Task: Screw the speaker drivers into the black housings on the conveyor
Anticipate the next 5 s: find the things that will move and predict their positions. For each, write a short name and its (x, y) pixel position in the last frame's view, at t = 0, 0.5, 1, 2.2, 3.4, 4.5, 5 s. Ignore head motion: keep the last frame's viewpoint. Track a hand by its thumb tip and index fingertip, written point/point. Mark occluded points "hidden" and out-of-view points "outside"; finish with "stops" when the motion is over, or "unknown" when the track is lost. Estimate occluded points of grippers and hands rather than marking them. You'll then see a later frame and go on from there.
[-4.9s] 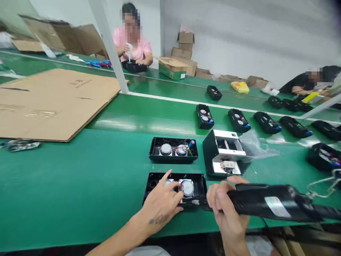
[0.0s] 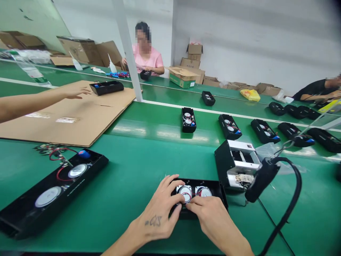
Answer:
black electric screwdriver: (262, 181) (262, 181) (262, 181) (262, 181) (310, 197) (234, 193) hidden
black speaker housing: (196, 198) (196, 198) (197, 191) (196, 187) (194, 192) stops
left hand: (178, 206)/(186, 205) (187, 212)/(182, 207) (184, 212)/(187, 201) (189, 203)/(184, 196) (187, 210)/(183, 205) (188, 209)/(187, 203) (189, 208)/(188, 202)
right hand: (197, 207)/(185, 210) (199, 218)/(185, 208) (193, 206)/(186, 199) (190, 199)/(187, 191) (284, 178)/(286, 185) (204, 188)/(205, 182) unknown

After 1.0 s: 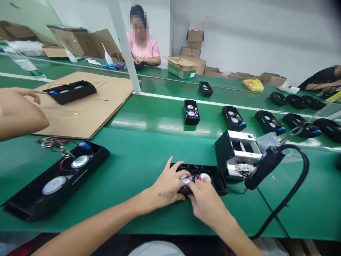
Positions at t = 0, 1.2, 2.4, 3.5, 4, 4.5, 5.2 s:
black electric screwdriver: (263, 169) (263, 169) (307, 184) (234, 179) hidden hidden (297, 189)
black speaker housing: (196, 180) (195, 176) (193, 181) (194, 181) (193, 181) (191, 180) (189, 180)
left hand: (183, 199)/(187, 189) (188, 191)/(183, 184) (186, 197)/(183, 192) (188, 196)/(186, 191) (188, 195)/(187, 190) (183, 197)/(181, 190) (198, 195)/(191, 193)
right hand: (193, 193)/(186, 187) (190, 187)/(186, 180) (284, 166)/(285, 172) (202, 175)/(203, 170) unknown

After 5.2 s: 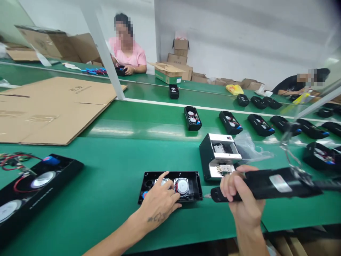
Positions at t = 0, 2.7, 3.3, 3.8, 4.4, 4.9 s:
black electric screwdriver: (264, 185) hidden (236, 168) stops
black speaker housing: (29, 196) (29, 196) (118, 195) (174, 195) (173, 199) (172, 199)
left hand: (181, 202)/(174, 201) (72, 160)/(79, 155) unknown

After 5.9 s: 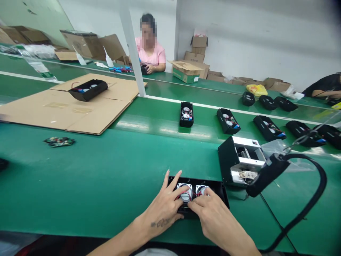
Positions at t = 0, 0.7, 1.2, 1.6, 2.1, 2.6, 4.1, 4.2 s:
black electric screwdriver: (267, 175) (267, 175) (267, 175) (267, 175) (264, 173) (335, 186) hidden hidden
black speaker housing: (195, 197) (199, 185) (197, 183) (199, 184) (196, 190) (195, 188) (198, 189) (198, 190)
left hand: (184, 217)/(185, 205) (187, 202)/(183, 195) (190, 198)/(179, 189) (190, 200)/(183, 193) (188, 207)/(184, 198) (189, 206)/(185, 199) (193, 205)/(193, 199) (193, 207)/(192, 200)
right hand: (201, 209)/(190, 211) (194, 202)/(187, 188) (190, 195)/(186, 188) (190, 198)/(185, 188) (257, 174)/(261, 174) (287, 168)/(308, 166) unknown

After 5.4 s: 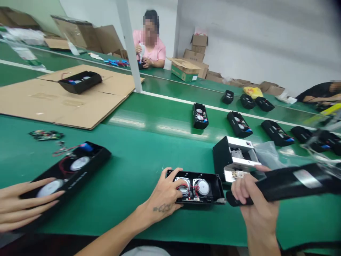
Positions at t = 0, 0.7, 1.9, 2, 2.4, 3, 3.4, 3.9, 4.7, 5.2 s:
black electric screwdriver: (282, 184) (247, 194) (284, 190) (291, 202) (272, 196) outside (288, 191) (251, 170) (239, 165) (304, 178)
right hand: (244, 178)/(254, 165) (210, 187)/(221, 170) (251, 180)/(262, 170) (247, 190)/(258, 177) (232, 187)/(242, 171) (300, 171)/(321, 170) (266, 176)/(274, 174) (229, 162)/(237, 161) (217, 159)/(226, 161) (277, 160)/(285, 164)

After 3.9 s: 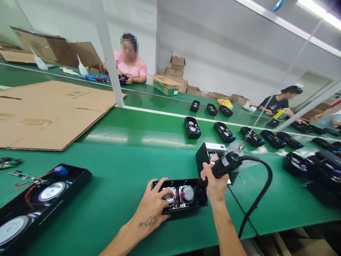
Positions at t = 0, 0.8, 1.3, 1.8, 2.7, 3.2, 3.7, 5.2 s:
black electric screwdriver: (221, 168) (213, 165) (256, 168) (255, 185) (205, 187) hidden hidden (210, 191)
left hand: (171, 217)/(168, 210) (171, 217)/(169, 209) (171, 215)/(168, 209) (171, 214)/(168, 210) (173, 215)/(174, 210) (172, 211)/(173, 208) (172, 214)/(171, 210) (167, 223)/(167, 204)
right hand: (205, 164)/(212, 162) (196, 163)/(203, 164) (239, 157)/(246, 159) (231, 180)/(238, 174) (180, 186)/(185, 178) unknown

